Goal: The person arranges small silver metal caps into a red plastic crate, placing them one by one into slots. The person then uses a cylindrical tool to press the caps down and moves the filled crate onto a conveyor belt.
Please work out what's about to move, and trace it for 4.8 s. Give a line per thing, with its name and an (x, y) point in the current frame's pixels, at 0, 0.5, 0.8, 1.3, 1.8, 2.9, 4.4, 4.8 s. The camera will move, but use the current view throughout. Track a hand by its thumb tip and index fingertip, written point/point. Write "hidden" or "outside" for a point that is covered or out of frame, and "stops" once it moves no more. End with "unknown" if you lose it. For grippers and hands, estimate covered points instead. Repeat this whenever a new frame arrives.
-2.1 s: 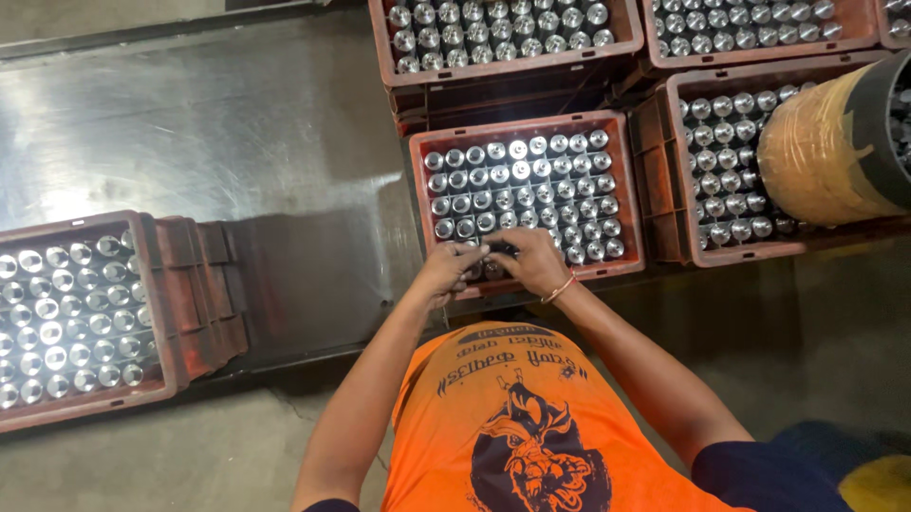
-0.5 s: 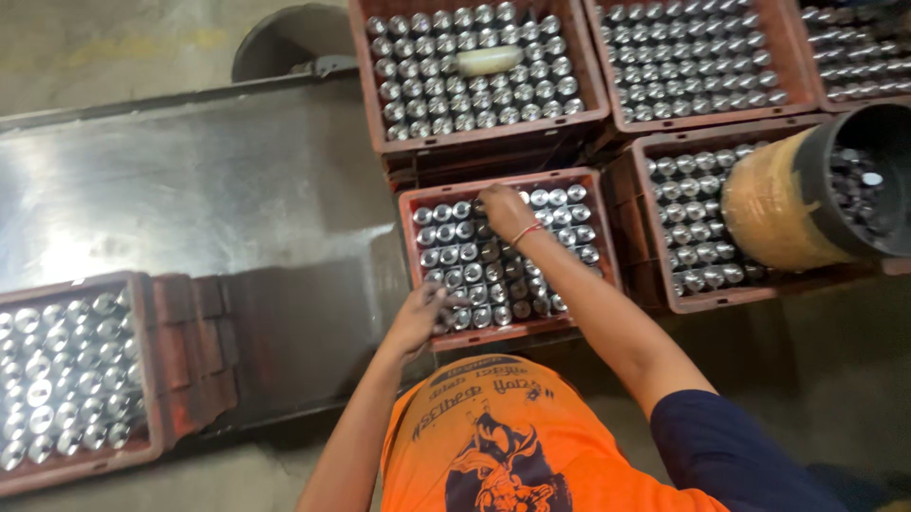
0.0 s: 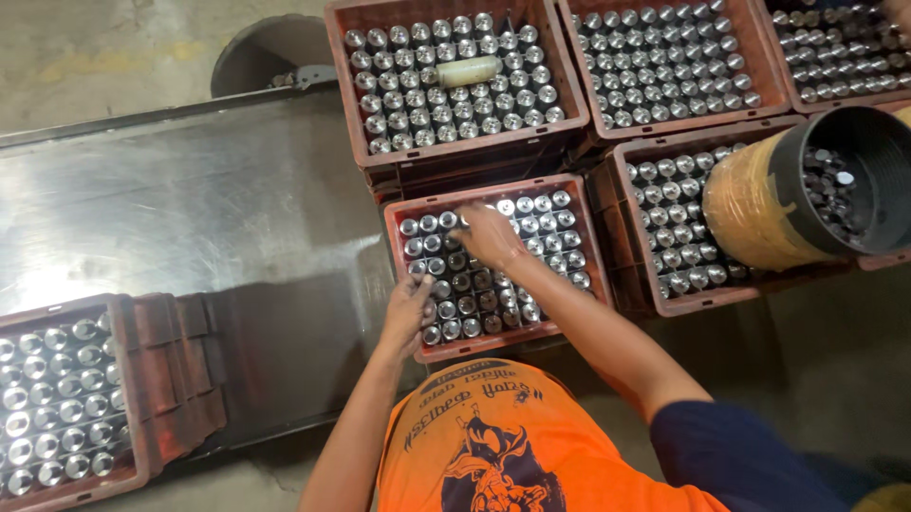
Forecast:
handful of small black inserts: (424, 306) (441, 312) (445, 334) (447, 304) (447, 316) (445, 298) stops
left hand: (429, 276)/(434, 284) (448, 281)/(452, 289) (448, 314)/(451, 312) (445, 287)/(454, 291) (447, 294)/(455, 296) (460, 286)/(459, 298) (451, 282)/(455, 285) (454, 284)/(455, 283)
right hand: (452, 236)/(459, 222) (463, 255)/(462, 247) (468, 230)/(470, 229) (453, 312)/(453, 295) (485, 226)/(491, 222) (459, 307)/(454, 295) (473, 263)/(480, 254) (475, 259)/(476, 254)

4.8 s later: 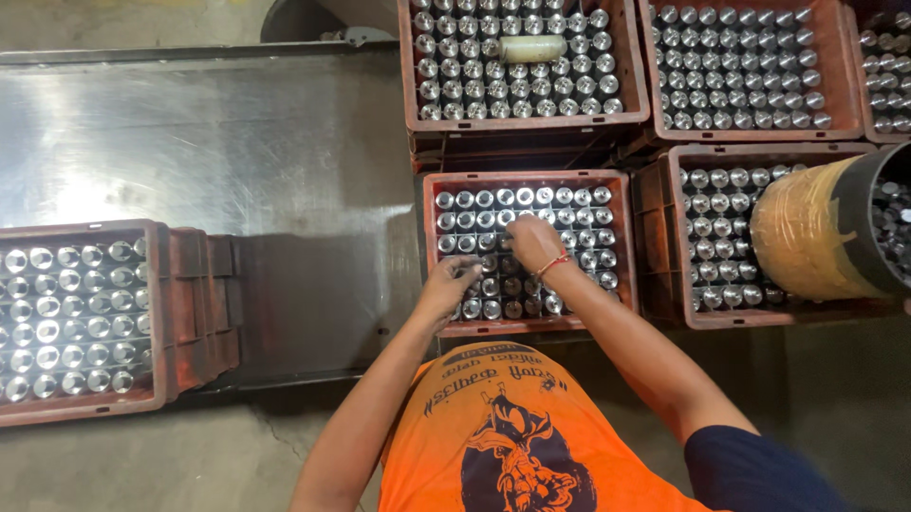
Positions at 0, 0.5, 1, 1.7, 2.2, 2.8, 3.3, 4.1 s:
handful of small black inserts: (463, 274) (479, 272) (459, 277) (485, 274) (468, 273) (475, 263) (458, 270) (602, 265)
left hand: (480, 265)/(481, 264) (491, 260)/(494, 269) (463, 268)/(470, 264) (494, 282)/(492, 267) (477, 275)/(474, 261) (492, 278)/(490, 249) (472, 280)/(470, 266) (606, 276)/(613, 259)
right hand: (505, 244)/(506, 239) (506, 269)/(505, 263) (514, 265)/(512, 257) (506, 289)/(505, 281) (510, 281)/(512, 274) (514, 296)/(514, 286) (514, 297)/(515, 297) (526, 309)/(534, 285)

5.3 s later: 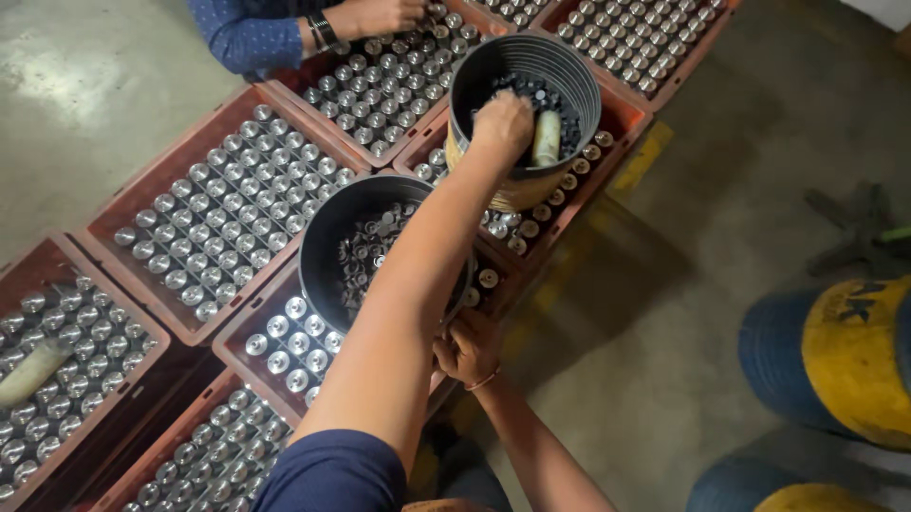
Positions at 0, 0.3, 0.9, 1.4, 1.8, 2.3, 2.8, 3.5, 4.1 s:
handful of small black inserts: (511, 100) (532, 74) (239, 391) outside outside outside outside outside outside
left hand: (529, 100)/(523, 97) (538, 61)/(536, 52) (234, 357)/(261, 361) (180, 504)/(217, 502) outside outside (238, 511)/outside outside outside
right hand: (434, 332)/(449, 337) (434, 331)/(447, 333) (348, 376)/(341, 365) outside/(179, 504) (213, 476)/(213, 462) (220, 476)/(219, 456) outside (246, 486)/(244, 489) outside

